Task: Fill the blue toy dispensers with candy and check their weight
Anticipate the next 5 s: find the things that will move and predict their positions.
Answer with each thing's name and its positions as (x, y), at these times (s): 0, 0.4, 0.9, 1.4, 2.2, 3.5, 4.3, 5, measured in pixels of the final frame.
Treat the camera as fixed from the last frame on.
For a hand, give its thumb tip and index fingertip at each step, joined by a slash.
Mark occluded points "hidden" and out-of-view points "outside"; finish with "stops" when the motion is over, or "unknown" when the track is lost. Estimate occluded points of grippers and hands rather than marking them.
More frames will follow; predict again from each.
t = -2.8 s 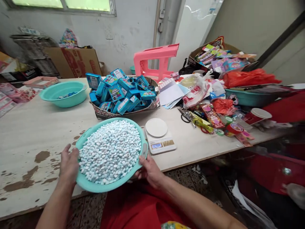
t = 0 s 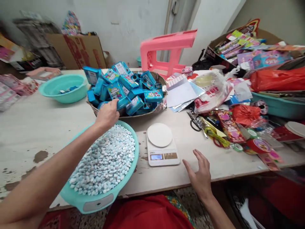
blue toy candy dispenser: (122, 104) (115, 113) (145, 162) (140, 152) hidden (110, 137) (130, 134) (124, 140)
left hand: (118, 112)/(118, 100) (101, 113)/(104, 112) (110, 153)/(115, 144) (110, 143)/(108, 142) (58, 123)/(69, 133) (64, 109)/(78, 116) (101, 139)/(103, 134) (88, 127)/(90, 134)
right hand: (187, 160)/(195, 151) (158, 151)/(162, 141) (137, 168)/(136, 157) (126, 153)/(133, 143) unknown

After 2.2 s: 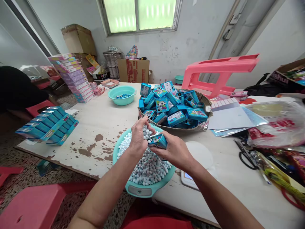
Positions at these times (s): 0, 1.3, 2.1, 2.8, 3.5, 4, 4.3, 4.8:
blue toy candy dispenser: hidden (163, 137) (180, 140) (173, 143) (160, 136) (163, 133) (161, 131) (163, 135)
left hand: (148, 116)/(147, 124) (161, 109)/(159, 115) (156, 136)/(154, 133) (150, 124)/(148, 130) (154, 108)/(153, 115) (157, 106)/(157, 111) (160, 108)/(159, 111) (165, 108)/(164, 110)

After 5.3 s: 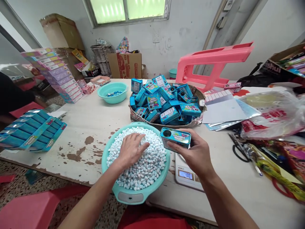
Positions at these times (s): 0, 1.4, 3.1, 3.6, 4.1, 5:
blue toy candy dispenser: (175, 139) (146, 139) (199, 147) stops
blue toy candy dispenser: (169, 115) (169, 115) (169, 115) (169, 115) (169, 115) (173, 108)
left hand: (147, 142)/(145, 135) (141, 113)/(137, 119) (146, 139)/(142, 137) unknown
right hand: (170, 144)/(176, 134) (141, 145)/(143, 135) (228, 158)/(229, 150) (286, 201)/(284, 197) (302, 210)/(300, 208) (277, 198)/(277, 194)

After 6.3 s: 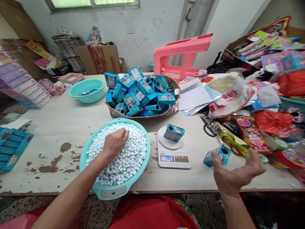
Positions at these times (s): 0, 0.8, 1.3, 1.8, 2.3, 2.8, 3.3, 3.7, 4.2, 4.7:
blue toy candy dispenser: (174, 133) (135, 135) (134, 134) (166, 134) (174, 133) (175, 135) (175, 135) (156, 126) (123, 129) (137, 125)
left hand: (129, 131)/(125, 137) (108, 104)/(114, 117) (115, 105)/(118, 116) (122, 122)/(123, 129) (114, 131)/(114, 132) (120, 130)/(119, 131) (126, 132)/(125, 132) (111, 129)/(117, 128) (107, 126)/(109, 125) (110, 120)/(111, 120)
right hand: (206, 153)/(246, 147) (127, 142)/(130, 131) (128, 141)/(131, 130) (161, 135)/(166, 127) (181, 136)/(188, 127) (205, 153)/(243, 153) (193, 149)/(222, 142) (155, 132)/(157, 122) (123, 132)/(120, 124) (139, 129)/(143, 121)

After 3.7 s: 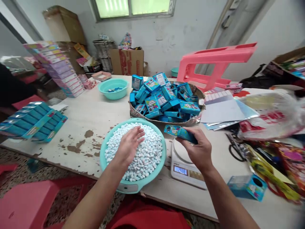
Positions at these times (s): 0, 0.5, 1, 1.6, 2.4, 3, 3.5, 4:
blue toy candy dispenser: (180, 134) (147, 129) (160, 128) (151, 127) (194, 140) (197, 145) stops
left hand: (137, 126)/(141, 127) (133, 123)/(135, 122) (136, 119)/(137, 118) (139, 104)/(139, 107) (148, 127)/(147, 124) (147, 127)/(145, 125) (151, 129)/(149, 128) (145, 137)/(144, 134)
right hand: (179, 139)/(182, 130) (147, 132)/(146, 124) (163, 133)/(167, 125) (152, 132)/(155, 124) (196, 142)/(202, 138) (218, 159)/(234, 153) (233, 184)/(294, 203) (217, 166)/(247, 164)

